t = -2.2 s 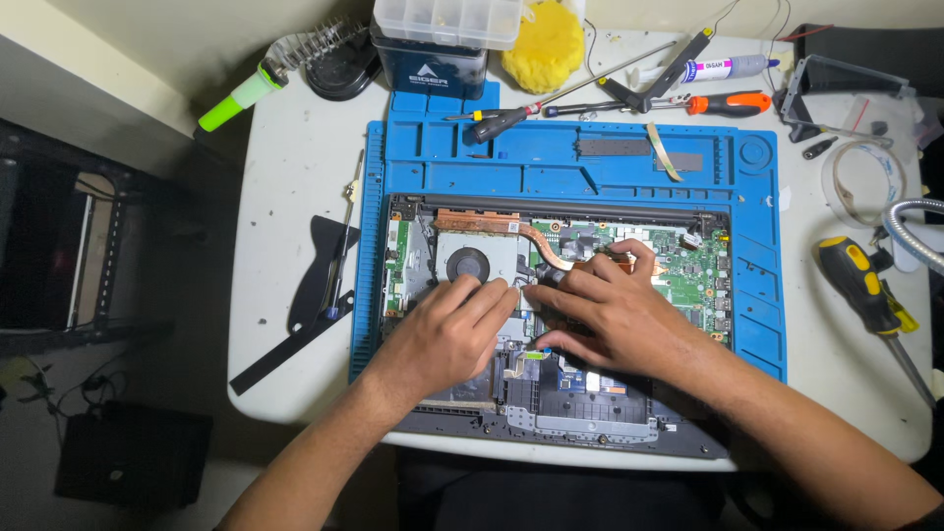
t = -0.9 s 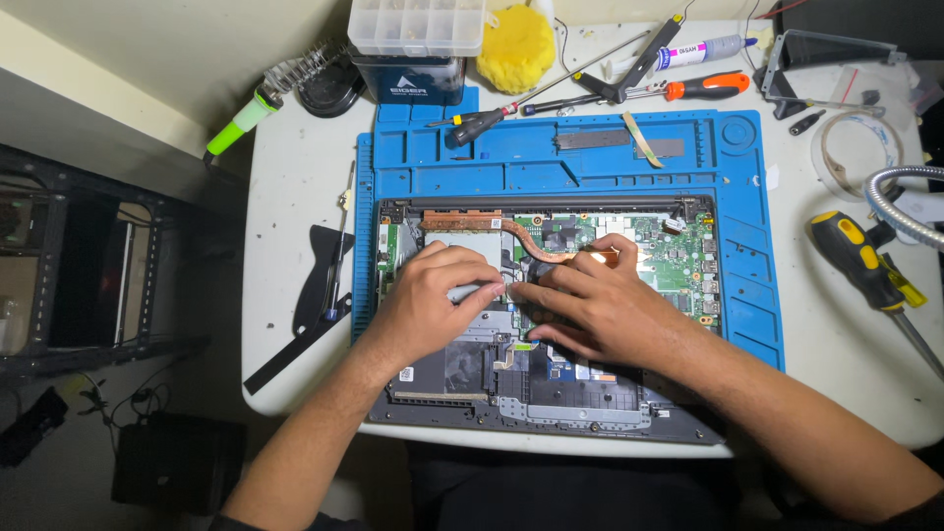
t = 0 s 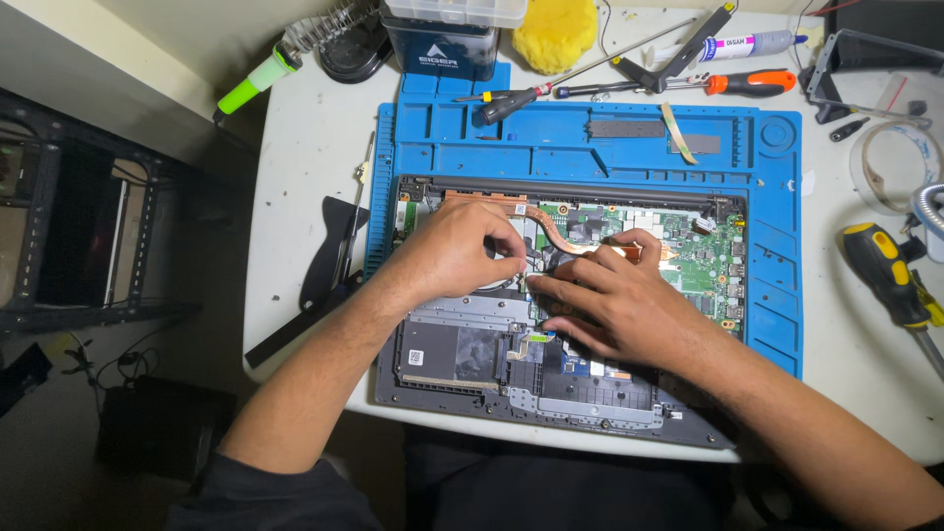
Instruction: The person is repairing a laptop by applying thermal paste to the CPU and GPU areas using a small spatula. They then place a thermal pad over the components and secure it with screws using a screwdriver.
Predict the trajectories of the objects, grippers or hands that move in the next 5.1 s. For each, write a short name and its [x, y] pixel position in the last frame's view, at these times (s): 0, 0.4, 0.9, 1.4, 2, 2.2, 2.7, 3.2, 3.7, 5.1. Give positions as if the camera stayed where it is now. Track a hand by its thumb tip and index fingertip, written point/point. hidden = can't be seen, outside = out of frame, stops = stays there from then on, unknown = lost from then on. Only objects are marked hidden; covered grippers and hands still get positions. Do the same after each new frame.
left hand: [517, 265]/[519, 265] [517, 264]/[523, 263] [518, 261]/[522, 261] [517, 262]/[518, 264] [507, 252]/[515, 253] [506, 274]/[510, 277] [496, 291]/[510, 283] [506, 278]/[518, 272] [522, 270]/[528, 271] [523, 269]/[529, 263]

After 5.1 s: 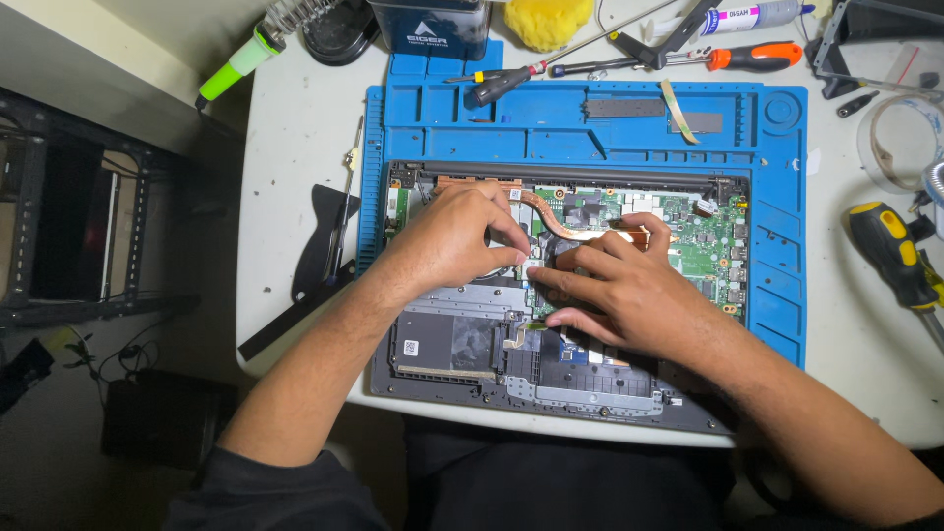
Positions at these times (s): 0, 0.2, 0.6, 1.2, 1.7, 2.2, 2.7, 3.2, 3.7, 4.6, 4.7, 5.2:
right hand: [542, 321]/[540, 277] [543, 322]/[541, 278] [542, 323]/[540, 277] [543, 324]/[541, 278] [544, 323]/[540, 277] [544, 324]/[540, 276] [544, 323]/[540, 277] [543, 323]/[539, 277] [545, 326]/[541, 278] [537, 324]/[534, 270] [537, 322]/[534, 268] [532, 338]/[541, 277]

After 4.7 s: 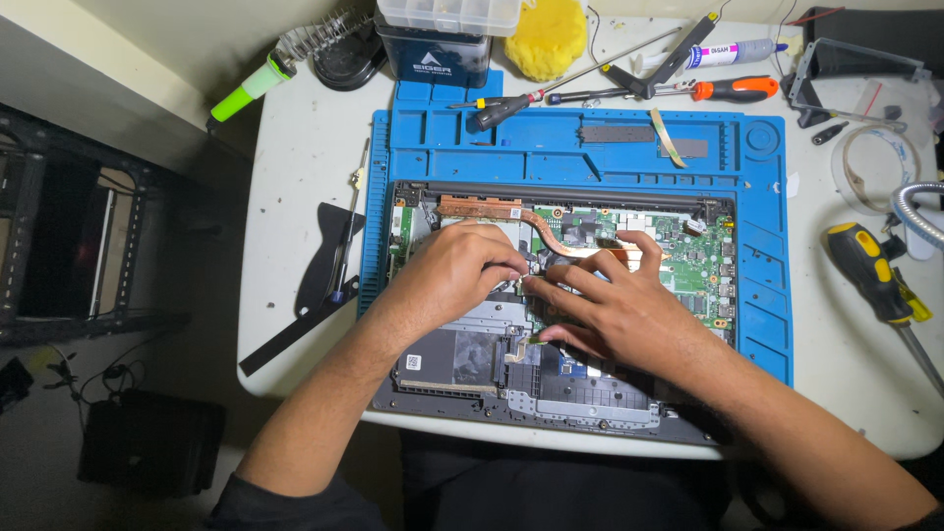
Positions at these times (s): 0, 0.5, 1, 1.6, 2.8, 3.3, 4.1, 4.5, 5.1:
left hand: [516, 273]/[522, 271] [521, 272]/[521, 270] [529, 271]/[525, 266] [522, 271]/[522, 273] [522, 273]/[522, 273] [520, 275]/[520, 274] [513, 257]/[525, 265] stops
right hand: [537, 336]/[534, 283] [533, 351]/[540, 293] [538, 364]/[533, 281] [533, 354]/[530, 278] [528, 339]/[521, 275] [517, 349]/[516, 274] [534, 355]/[528, 276] [525, 349]/[519, 271] [522, 357]/[520, 273]

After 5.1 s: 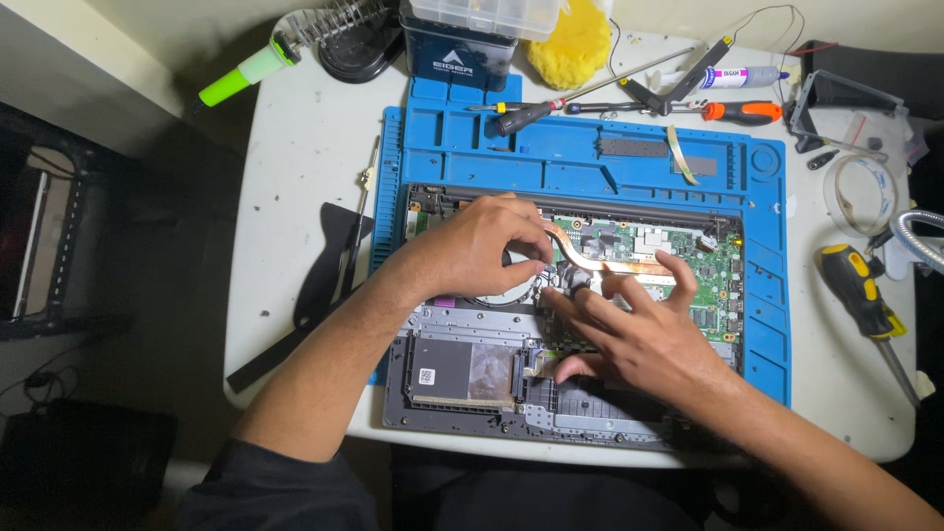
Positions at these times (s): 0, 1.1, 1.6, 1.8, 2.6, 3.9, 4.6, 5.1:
gray foil-backed thermal pad: [696, 165] [696, 165] [696, 165] [696, 165] [696, 165] [692, 145] [703, 215] [648, 383]
left hand: [541, 264]/[545, 267] [533, 278]/[551, 277] [534, 277]/[550, 279] [532, 275]/[550, 277] [499, 273]/[522, 262] [378, 321]/[396, 343] [422, 340]/[421, 348] [616, 386]/[613, 386]
right hand: [545, 370]/[546, 285] [567, 393]/[565, 296] [572, 391]/[570, 296] [570, 390]/[571, 297] [551, 374]/[551, 298] [698, 167]/[691, 149] [703, 227]/[724, 210] [648, 397]/[674, 332]

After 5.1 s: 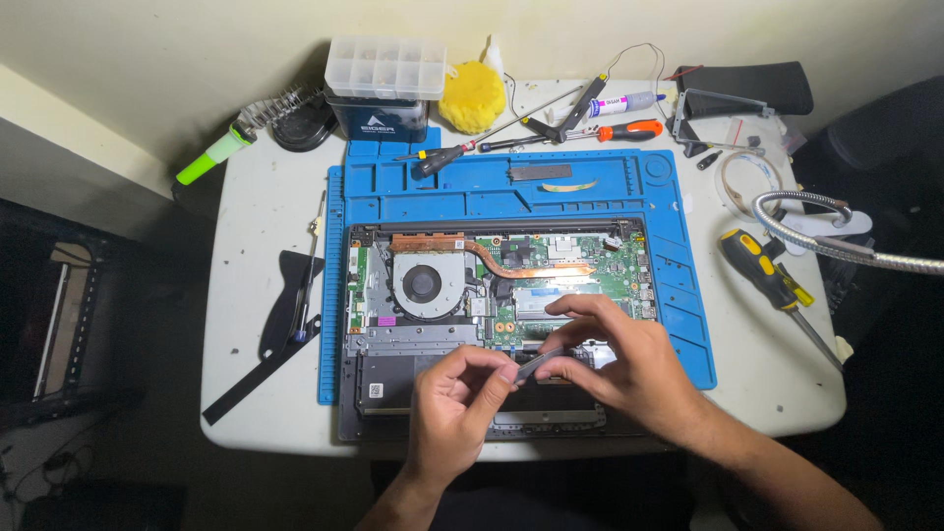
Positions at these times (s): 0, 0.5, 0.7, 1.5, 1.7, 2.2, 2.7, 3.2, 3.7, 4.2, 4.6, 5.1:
gray foil-backed thermal pad: [537, 363] [547, 368] [540, 375] [557, 364] [572, 313] [545, 293] [548, 290] [542, 289] [554, 282] stops
small M.2 SSD with white label: hidden hidden [531, 377] [455, 367] [425, 368] [432, 365] [439, 354] [458, 322] [442, 328] [463, 328] stops
left hand: [512, 369]/[514, 371] [538, 407]/[531, 373] [536, 411]/[531, 363] [448, 382]/[447, 350] [422, 377]/[430, 355] [421, 372]/[424, 357] [433, 363]/[435, 349] [447, 327]/[445, 312] [427, 323]/[420, 308] [449, 326]/[439, 309] [453, 326]/[439, 310] [456, 327]/[440, 323]
right hand: [541, 376]/[552, 316] [555, 383]/[565, 360] [562, 402]/[557, 385] [575, 383]/[585, 356] [561, 328]/[571, 302] [546, 299]/[552, 274] [549, 299]/[554, 267] [533, 312]/[527, 293] [517, 351]/[507, 332] stops

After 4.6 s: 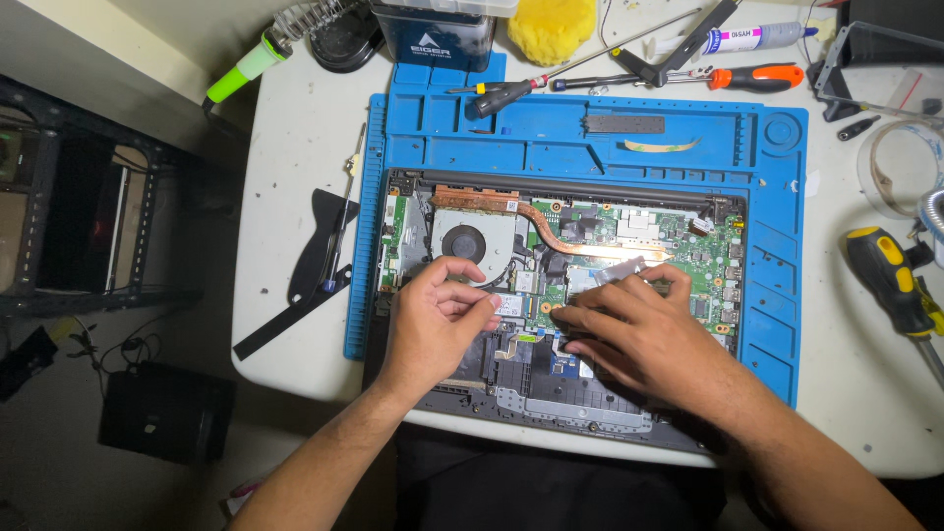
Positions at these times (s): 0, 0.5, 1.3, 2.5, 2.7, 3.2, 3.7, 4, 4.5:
black precision screwdriver with blue cap: [345, 209] [345, 209] [345, 209] [345, 209] [349, 200] [322, 225] [478, 362] [474, 354] [492, 366]
left hand: [496, 302]/[482, 281] [499, 303]/[482, 296] [493, 311]/[503, 291] [256, 227]/[248, 221] [357, 225]/[342, 218] [315, 256]/[305, 244] [433, 412]/[425, 386] [429, 373]/[421, 368] [451, 393]/[435, 394]
right hand: [564, 346]/[557, 316] [561, 342]/[555, 317] [516, 320]/[507, 297] [514, 320]/[511, 297] [529, 308]/[531, 292] [562, 292]/[560, 269] [583, 321]/[580, 312] [588, 337]/[587, 331] [571, 374]/[596, 361]

